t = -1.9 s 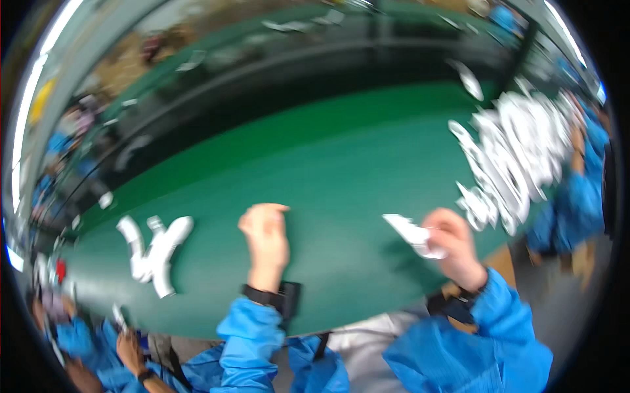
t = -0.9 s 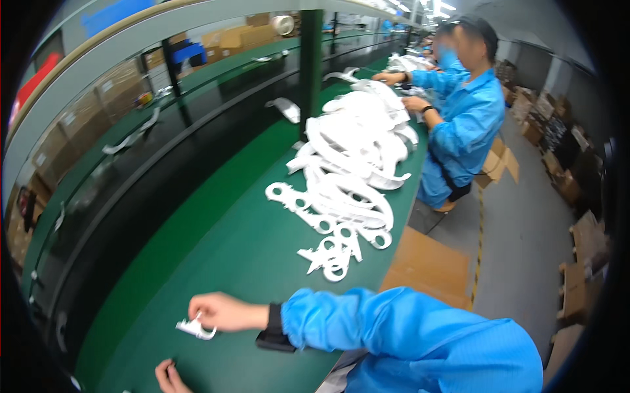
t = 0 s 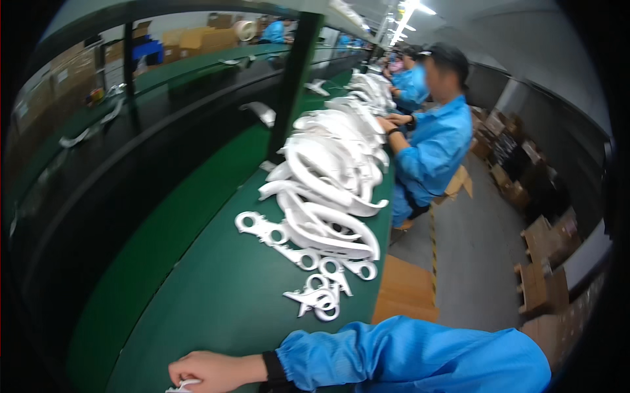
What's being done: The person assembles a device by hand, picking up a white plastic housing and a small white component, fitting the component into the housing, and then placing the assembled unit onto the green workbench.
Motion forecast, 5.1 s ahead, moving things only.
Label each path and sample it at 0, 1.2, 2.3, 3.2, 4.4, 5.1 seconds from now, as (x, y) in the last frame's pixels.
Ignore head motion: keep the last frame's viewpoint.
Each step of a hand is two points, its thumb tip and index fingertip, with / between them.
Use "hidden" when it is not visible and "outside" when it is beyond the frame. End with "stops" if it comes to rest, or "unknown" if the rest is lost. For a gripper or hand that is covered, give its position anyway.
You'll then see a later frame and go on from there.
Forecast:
small white ring-shaped component: (183, 386) (174, 388) (173, 370) (197, 388) (196, 385) hidden
curved white plastic housing: hidden hidden (46, 323) outside (185, 390) (145, 267)
right hand: (186, 391)/(183, 385) (184, 391)/(172, 385) (174, 364)/(169, 364) (200, 388)/(195, 382) (206, 392)/(196, 379) (158, 310)/(159, 305)

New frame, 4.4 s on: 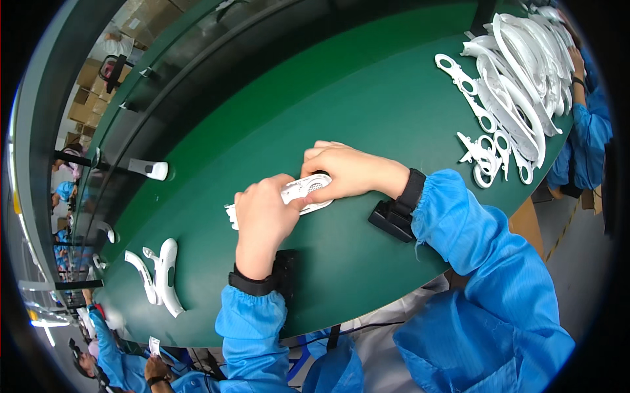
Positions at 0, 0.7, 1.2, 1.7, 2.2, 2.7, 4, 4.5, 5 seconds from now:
curved white plastic housing: (287, 198) (241, 134) outside stops
curved white plastic housing: (148, 168) (148, 168) (148, 168) (168, 151) (295, 220) (275, 234) (286, 241) (287, 221) (187, 237)
small white ring-shaped component: hidden hidden hidden hidden hidden hidden (350, 150) (336, 148) (339, 143)
left hand: (304, 200)/(293, 192) (242, 194)/(237, 189) (241, 184)/(240, 184) (232, 180)/(233, 181) (318, 197)/(304, 195) (299, 204)/(292, 206) (313, 228)/(308, 205) (292, 220)/(281, 196) (217, 231)/(204, 230)
right hand: (313, 198)/(313, 182) (318, 104)/(320, 103) (221, 115)/(212, 100) (201, 121)/(202, 114) (352, 155)/(344, 149) (490, 139)/(485, 117) (356, 157)/(343, 147) (342, 152)/(330, 146) (346, 150)/(335, 149)

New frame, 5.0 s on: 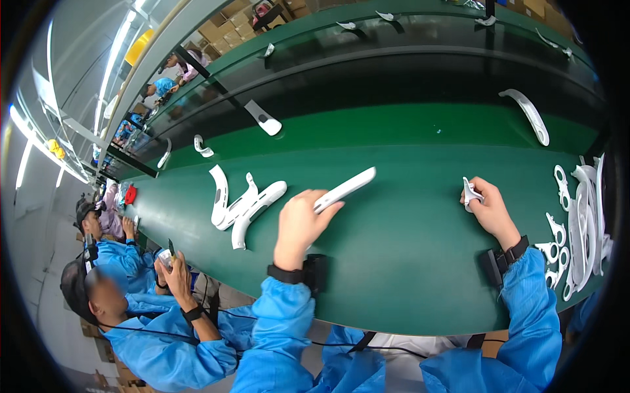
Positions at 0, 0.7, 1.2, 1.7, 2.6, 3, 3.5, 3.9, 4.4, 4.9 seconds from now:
curved white plastic housing: (340, 192) (255, 220) stops
curved white plastic housing: (263, 117) (263, 117) (280, 111) (356, 96) (394, 230) (389, 231) (408, 220) (412, 215) (409, 223) (313, 210)
small white ring-shaped component: (470, 194) (468, 190) (469, 195) (469, 190) (482, 186) (480, 189) (474, 198) (454, 200) (462, 198) (458, 193)
left hand: (338, 203)/(325, 195) (307, 151)/(289, 137) (310, 118)/(295, 113) (342, 98)/(346, 89) (434, 222)/(436, 218) (439, 217)/(430, 187) (418, 209)/(406, 202) (390, 187)/(399, 189) (403, 231)/(406, 198) (315, 223)/(297, 208)
right hand: (471, 202)/(465, 197) (470, 198)/(463, 195) (471, 204)/(466, 201) (469, 199)/(465, 194) (477, 197)/(474, 190) (478, 199)/(477, 195) (478, 207)/(477, 201) (455, 210)/(454, 201) (460, 206)/(462, 200) (456, 204)/(459, 199)

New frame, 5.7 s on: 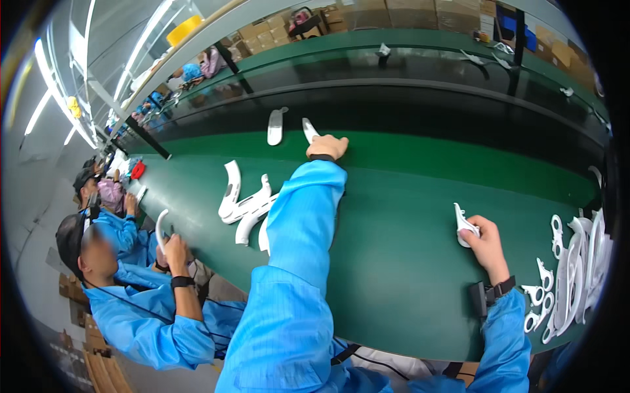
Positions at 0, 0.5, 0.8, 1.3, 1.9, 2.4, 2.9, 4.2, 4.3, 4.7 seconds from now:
curved white plastic housing: (313, 135) (461, 218) (452, 238) (451, 251) (449, 253) (436, 260) (443, 243) (494, 159) stops
curved white plastic housing: (277, 126) (277, 126) (277, 126) (277, 126) (277, 126) (277, 126) (277, 126) (410, 215) (417, 233) (426, 253)
small white ring-shaped component: (464, 225) (467, 208) (459, 232) (433, 253) (434, 252) (428, 254) hidden hidden hidden hidden
small white ring-shaped component: (544, 275) (544, 275) (544, 275) (544, 275) (544, 275) (544, 275) (544, 275) (542, 271) (541, 268) (455, 256)
left hand: (347, 138)/(335, 138) (379, 236)/(394, 228) (362, 254)/(373, 252) (423, 261)/(418, 256) (421, 261)/(418, 252) (419, 258)/(421, 246) (401, 202)/(399, 180) (433, 192)/(435, 190) (436, 212)/(437, 207) (424, 238)/(415, 228)
right hand: (461, 233)/(463, 230) (464, 216)/(463, 214) (452, 237)/(453, 230) (433, 261)/(435, 254) (433, 263)/(435, 240) (428, 264)/(430, 252) (440, 243)/(444, 240) (543, 281)/(549, 273) (541, 277)/(547, 271) (451, 258)/(452, 252)

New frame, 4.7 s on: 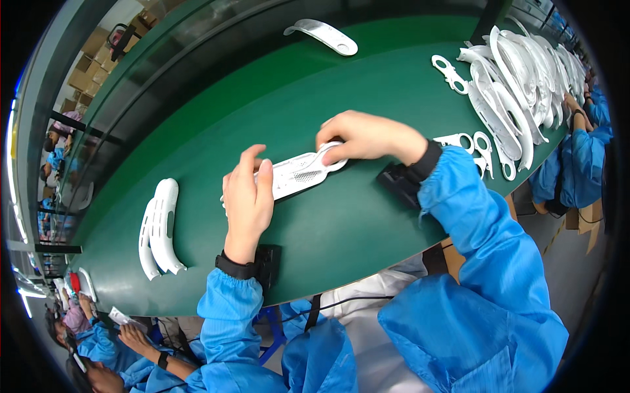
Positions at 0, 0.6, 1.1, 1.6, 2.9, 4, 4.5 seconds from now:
curved white plastic housing: (287, 178) (284, 173) (285, 184) (244, 189) (247, 20) stops
small white ring-shaped component: (325, 159) (306, 170) (306, 178) (319, 150) hidden hidden hidden
small white ring-shaped component: (456, 142) (456, 142) (456, 142) hidden (448, 139) (307, 127) (310, 143)
left hand: (277, 164)/(266, 160) (294, 184)/(282, 186) (297, 192)/(289, 179) (307, 161)/(296, 142) (262, 168)/(257, 156) (266, 162)/(265, 161) (273, 168)/(267, 161)
right hand: (326, 163)/(325, 156) (313, 177)/(315, 166) (317, 188)/(307, 168) (324, 152)/(332, 141) (463, 156)/(455, 131) (321, 138)/(335, 132) (325, 143)/(324, 131)

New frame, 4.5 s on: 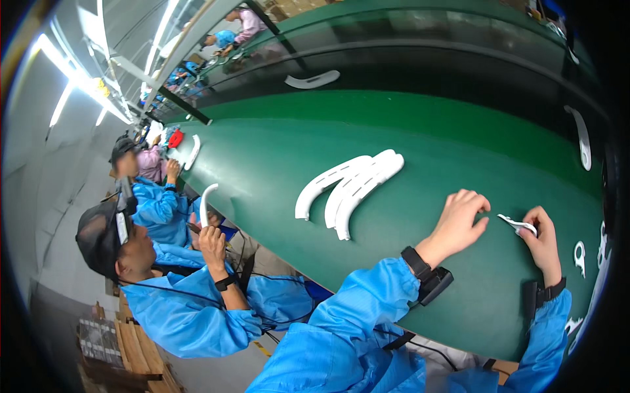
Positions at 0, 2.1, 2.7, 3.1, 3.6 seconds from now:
curved white plastic housing: (313, 81) (313, 81) (313, 81) (313, 81) (394, 77)

